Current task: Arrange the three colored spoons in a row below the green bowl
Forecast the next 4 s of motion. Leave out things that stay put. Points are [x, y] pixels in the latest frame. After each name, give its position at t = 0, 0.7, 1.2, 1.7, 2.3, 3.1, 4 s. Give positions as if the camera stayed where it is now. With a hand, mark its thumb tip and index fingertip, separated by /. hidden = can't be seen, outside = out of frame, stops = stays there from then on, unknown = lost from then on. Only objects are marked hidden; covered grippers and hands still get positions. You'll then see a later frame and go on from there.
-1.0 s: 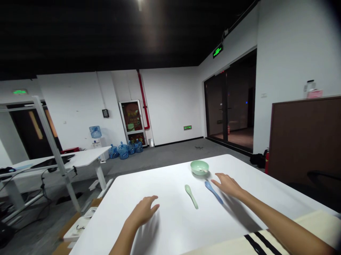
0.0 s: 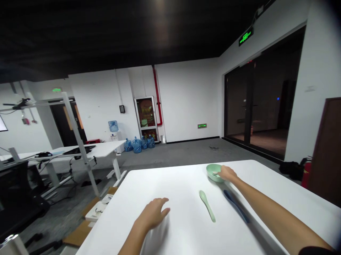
beige plastic spoon: [216, 174] [211, 193] [212, 201] [217, 210] stops
green plastic spoon: [207, 205] [207, 205] [207, 205] [207, 205] [202, 193] [252, 194] [269, 211]
right hand: [217, 173]/[221, 172] [215, 199]/[218, 205] [214, 207]/[218, 210] [211, 202]/[214, 202] [208, 199]/[211, 201] [258, 200]/[258, 200] [233, 182]/[239, 183]

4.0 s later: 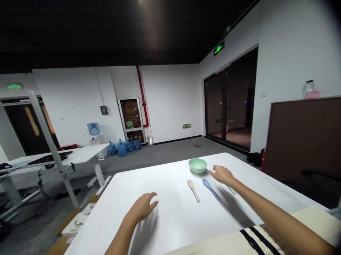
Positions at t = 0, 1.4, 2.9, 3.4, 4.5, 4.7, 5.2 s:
beige plastic spoon: [193, 191] [193, 191] [190, 186] [194, 164] [199, 168] stops
right hand: [209, 171]/[214, 172] [197, 184]/[199, 179] [193, 192]/[195, 190] [197, 166]/[200, 167] [201, 172]/[204, 169] [204, 182]/[204, 171] [205, 186]/[206, 178]

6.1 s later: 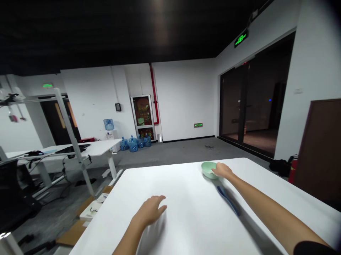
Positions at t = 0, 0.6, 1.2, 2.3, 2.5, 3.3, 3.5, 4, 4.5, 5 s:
beige plastic spoon: [214, 171] [211, 171] [226, 177] [230, 192] stops
blue plastic spoon: [228, 200] [228, 200] [228, 200] [228, 200] [228, 199] [211, 197] stops
right hand: [214, 170]/[217, 170] [211, 171]/[214, 170] [230, 187]/[234, 192] [231, 195]/[234, 196] [230, 200]/[229, 196] [214, 204]/[214, 200] [213, 202]/[214, 200] [217, 187]/[219, 173] [219, 193]/[221, 179] [226, 186]/[229, 185]

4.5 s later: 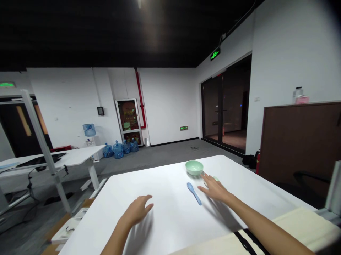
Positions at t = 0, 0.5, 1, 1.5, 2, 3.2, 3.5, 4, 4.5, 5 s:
beige plastic spoon: [207, 184] [207, 184] [208, 185] [199, 167] [194, 169] [196, 170] [196, 170] [196, 170] [195, 170] [204, 160]
right hand: [199, 187]/[201, 174] [205, 180]/[207, 179] [215, 193]/[213, 189] [204, 171]/[206, 172] [195, 168]/[199, 168] [199, 188]/[199, 177] [198, 188]/[199, 178] [196, 167]/[199, 168] [196, 170]/[199, 169] [209, 164]/[212, 168]

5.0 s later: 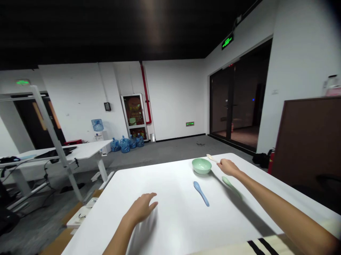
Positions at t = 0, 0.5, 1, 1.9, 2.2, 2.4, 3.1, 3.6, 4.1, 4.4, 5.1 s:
beige plastic spoon: [213, 159] [235, 177] [236, 183] [244, 188] [244, 188] [244, 188] [244, 188] [244, 188] [244, 188] [244, 188] [234, 180]
green plastic spoon: [230, 185] [230, 185] [230, 185] [230, 184] [220, 185] [218, 187] stops
right hand: [218, 163]/[221, 167] [241, 183]/[241, 184] [242, 189]/[241, 188] [233, 189]/[229, 179] [221, 188]/[224, 189] [220, 190]/[223, 191] [210, 176]/[214, 175] [198, 195]/[199, 179] [199, 194]/[200, 179] [199, 195]/[199, 180] [235, 184]/[237, 183]

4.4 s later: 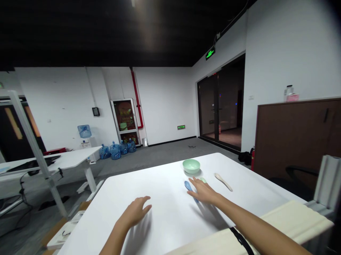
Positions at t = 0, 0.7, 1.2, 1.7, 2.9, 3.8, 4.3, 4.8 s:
beige plastic spoon: [223, 181] [217, 176] [209, 167] hidden [193, 169] [193, 169] [192, 169] [189, 164]
right hand: [188, 193]/[189, 179] [220, 181]/[222, 179] [214, 173]/[215, 173] unknown

